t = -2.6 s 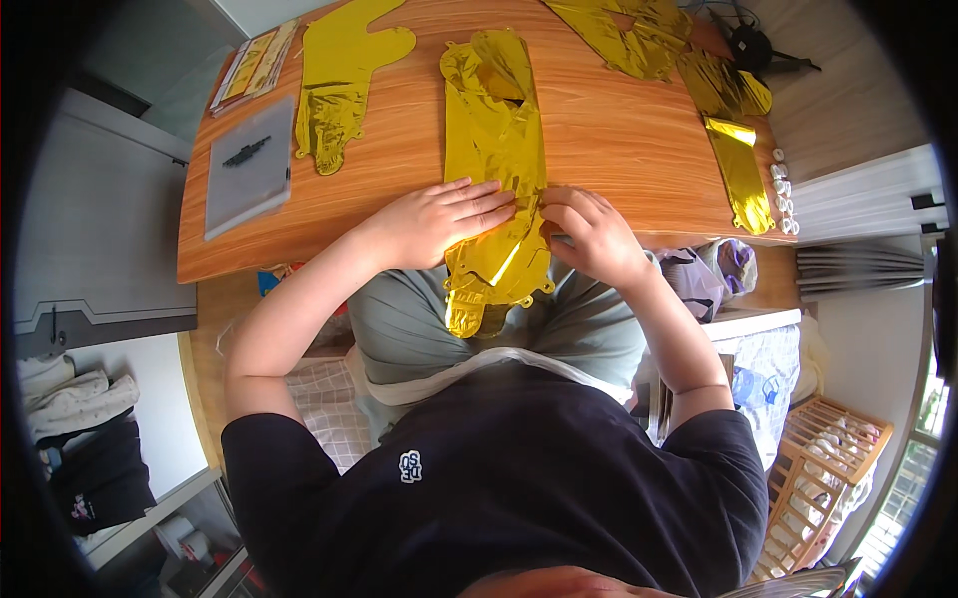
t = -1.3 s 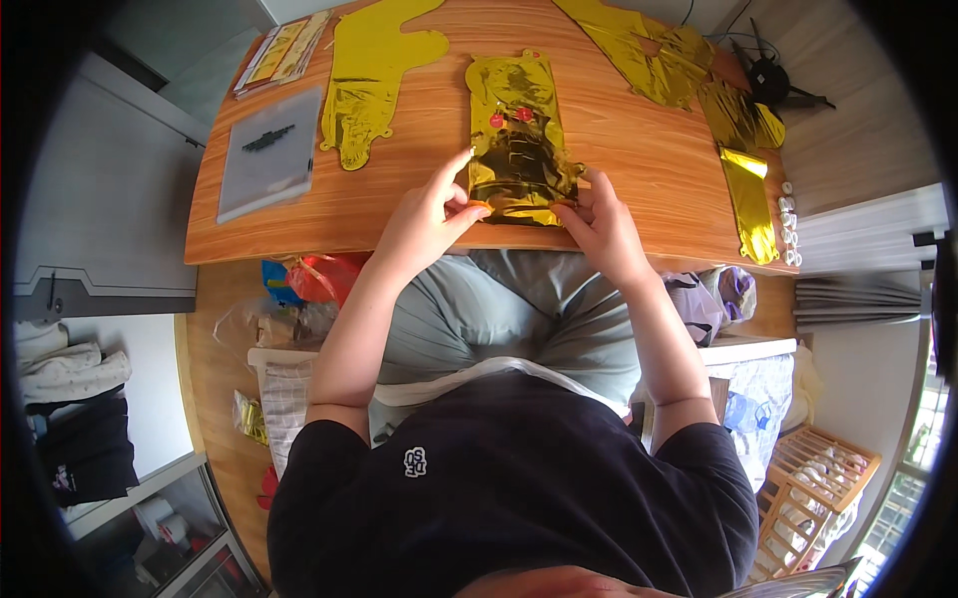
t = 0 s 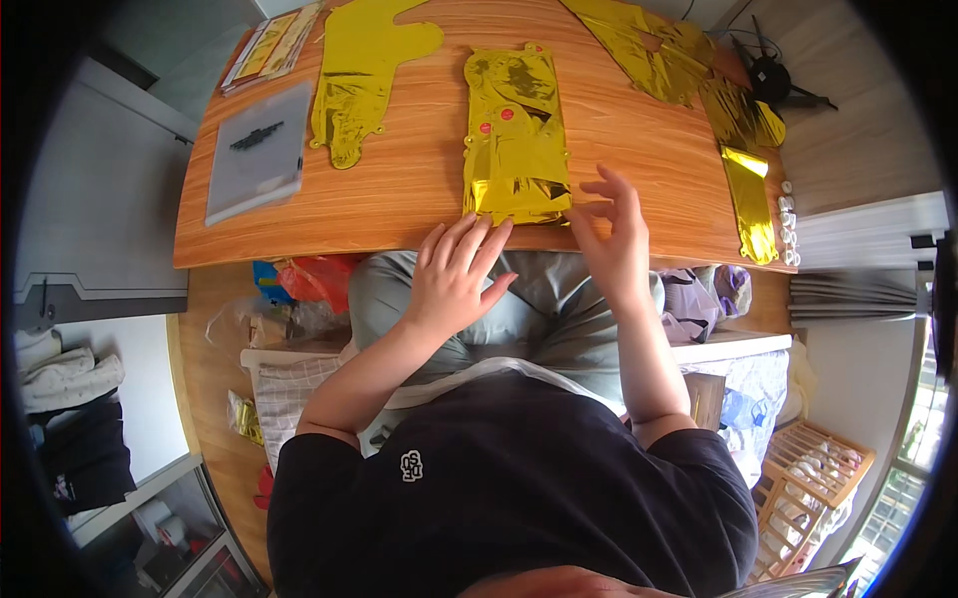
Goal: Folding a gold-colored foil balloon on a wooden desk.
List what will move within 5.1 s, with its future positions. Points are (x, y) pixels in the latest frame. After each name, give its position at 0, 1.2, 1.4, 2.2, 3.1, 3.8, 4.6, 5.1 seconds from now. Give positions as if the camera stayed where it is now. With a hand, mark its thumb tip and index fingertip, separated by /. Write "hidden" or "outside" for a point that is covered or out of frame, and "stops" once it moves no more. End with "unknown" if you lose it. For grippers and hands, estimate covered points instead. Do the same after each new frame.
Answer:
gold foil balloon: (515, 138) (512, 137) (512, 136) hidden (509, 138) (502, 166) (503, 185) (498, 204)
left hand: (510, 274)/(508, 225) (471, 240)/(459, 206) (437, 221)/(447, 201) (426, 248)/(460, 225) (460, 260)/(470, 193) (461, 297)/(480, 253) (453, 240)/(497, 199) (452, 253)/(489, 224)
right hand: (569, 213)/(595, 167) (496, 200)/(485, 157) (496, 196)/(488, 154) unknown

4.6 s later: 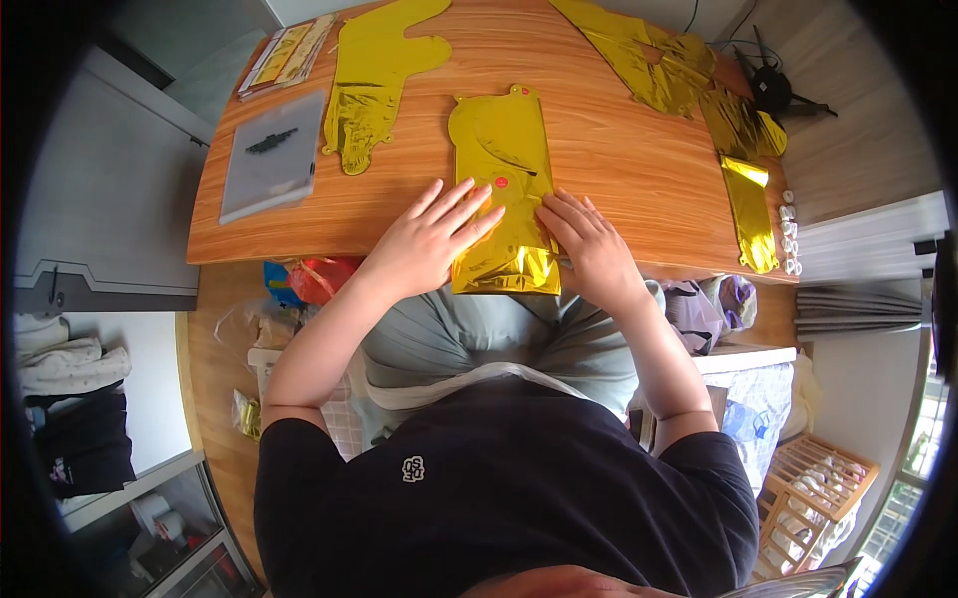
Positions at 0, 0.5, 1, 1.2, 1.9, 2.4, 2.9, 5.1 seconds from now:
gold foil balloon: (503, 194) (498, 212) (496, 220) (496, 219) (494, 180) (488, 176) (493, 175) (495, 168)
left hand: (455, 246)/(497, 207) (454, 258)/(490, 231) (453, 265)/(484, 238) (455, 265)/(481, 238) (461, 229)/(451, 201) (460, 216)/(422, 152) (460, 214)/(426, 152) (473, 205)/(483, 151)
right hand: (554, 251)/(544, 208) (548, 265)/(536, 235) (543, 266)/(528, 243) (542, 265)/(529, 246) (542, 223)/(559, 166) (544, 219)/(567, 165) (541, 218)/(562, 168) (501, 184)/(519, 145)

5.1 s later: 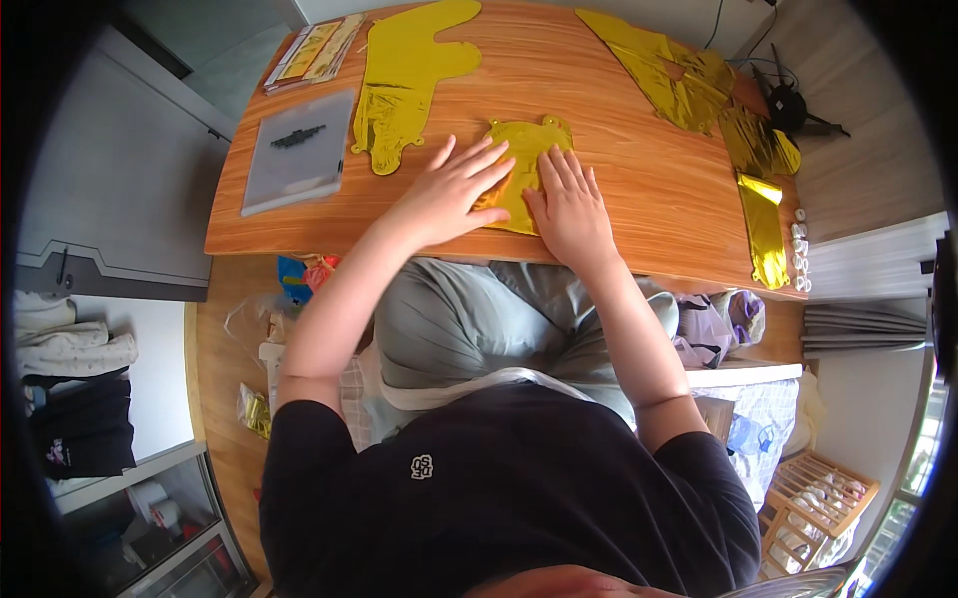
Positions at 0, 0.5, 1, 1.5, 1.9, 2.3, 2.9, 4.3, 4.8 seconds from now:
gold foil balloon: (522, 176) (522, 178) (517, 168) (518, 161) (521, 159) (520, 159) (519, 155) (528, 181) (527, 182)
left hand: (500, 211)/(511, 159) (479, 227)/(502, 152) (484, 186)/(474, 146) (485, 174)/(477, 125) (492, 185)/(486, 133) (490, 194)/(486, 131) (484, 194)/(475, 111) (536, 232)/(522, 164) (537, 233)/(522, 165)
right hand: (527, 192)/(545, 155) (528, 190)/(549, 154) (522, 180)/(544, 145) (524, 169)/(544, 136) (525, 167)/(545, 137) (527, 167)/(548, 134) (523, 168)/(546, 134) (593, 195)/(578, 170) (591, 199)/(574, 172)

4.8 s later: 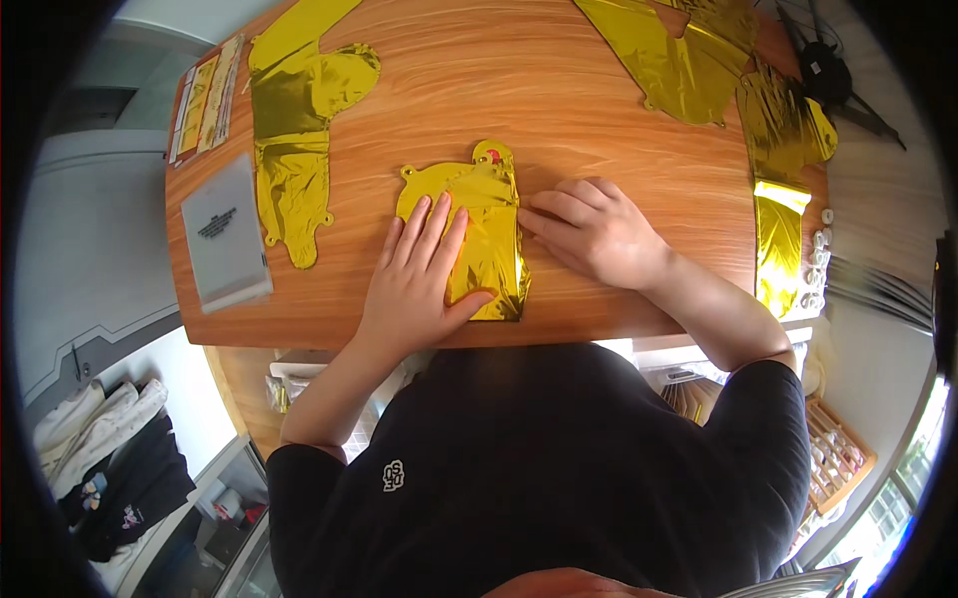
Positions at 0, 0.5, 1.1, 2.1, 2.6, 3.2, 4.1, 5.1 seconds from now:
gold foil balloon: (467, 236) (469, 228) (469, 222) (480, 271) (496, 306) (490, 286) (499, 264) (500, 269)
left hand: (488, 293)/(459, 211) (489, 274)/(464, 196) (491, 261)/(459, 186) (487, 367)/(493, 294) (465, 351)/(497, 325) (448, 231)/(420, 146) (501, 233)/(513, 174) (501, 231)/(515, 179)
right hand: (551, 242)/(526, 218) (552, 211)/(539, 190) (510, 258)/(507, 191) (530, 332)/(521, 226) (559, 336)/(534, 310) (540, 253)/(557, 178) (534, 191)/(550, 132) (555, 211)/(538, 197)

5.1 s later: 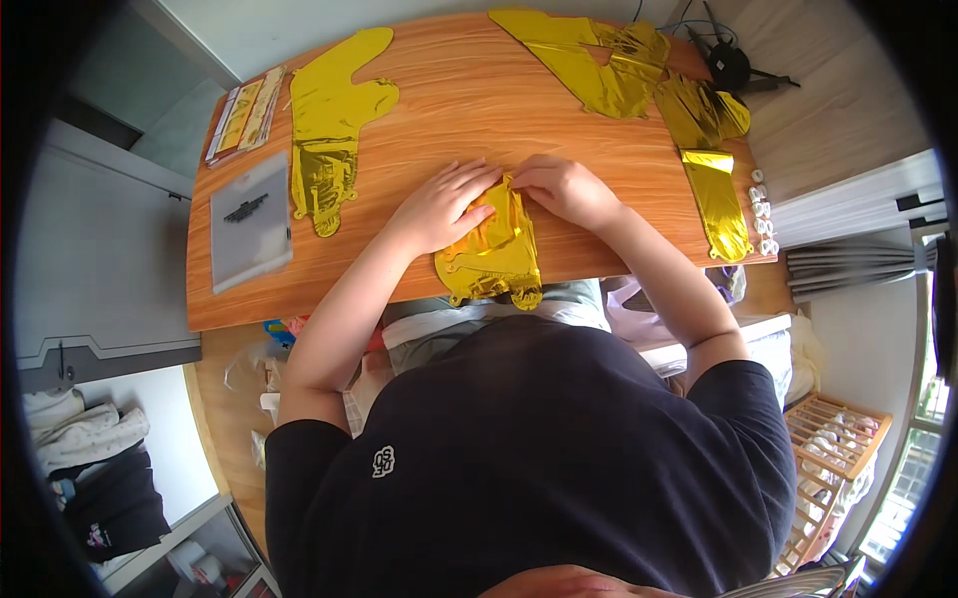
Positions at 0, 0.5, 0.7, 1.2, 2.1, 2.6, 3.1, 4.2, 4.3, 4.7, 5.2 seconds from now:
left hand: (489, 209)/(497, 170) (494, 209)/(498, 170) (494, 212)/(498, 170) (493, 215)/(501, 172) (492, 220)/(500, 176) (492, 197)/(498, 165) (499, 207)/(515, 182) (501, 209)/(504, 177) (501, 208)/(502, 179) (501, 204)/(502, 187) (505, 207)/(508, 185)
right hand: (529, 190)/(515, 179) (525, 191)/(514, 183) (526, 191)/(514, 181) (525, 189)/(517, 180) (529, 215)/(513, 199) (535, 213)/(517, 200) (541, 216)/(520, 202) (539, 215)/(520, 200) stops

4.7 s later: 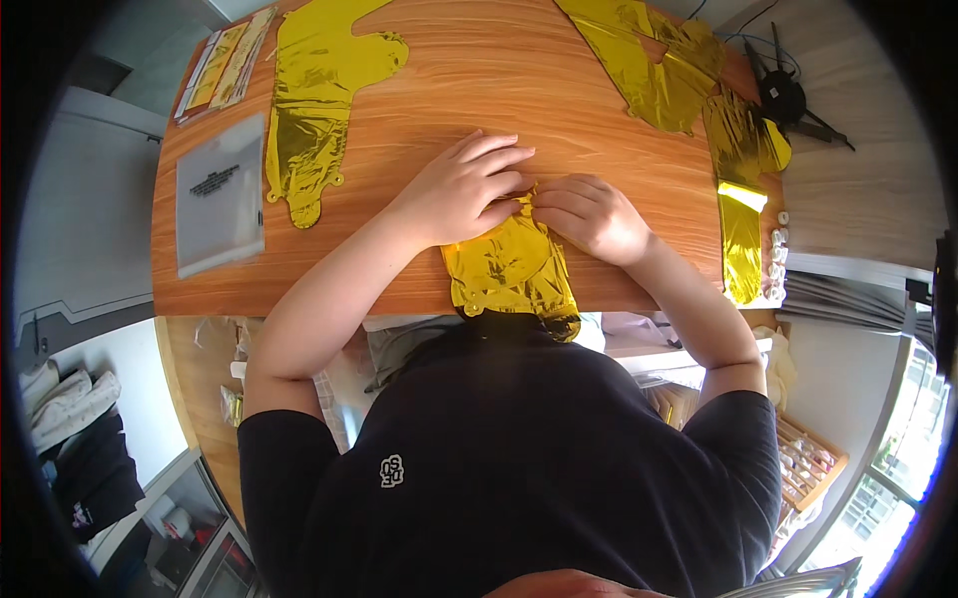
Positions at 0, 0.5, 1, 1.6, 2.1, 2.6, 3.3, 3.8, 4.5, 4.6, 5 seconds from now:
left hand: (513, 207)/(517, 185) (518, 211)/(524, 184) (520, 220)/(531, 182) (516, 216)/(530, 178) (514, 209)/(529, 169) (518, 243)/(532, 190) (521, 263)/(535, 186) (509, 283)/(536, 184) (505, 235)/(538, 183) (507, 229)/(539, 176) (437, 130)/(463, 93)
right hand: (556, 226)/(543, 212) (553, 220)/(541, 209) (562, 239)/(543, 219) (556, 244)/(541, 232) (552, 238)/(541, 226) (558, 243)/(544, 228) (569, 261)/(548, 245) (561, 269)/(547, 249) (537, 246)/(539, 222) (537, 247)/(540, 223) (559, 258)/(546, 242)

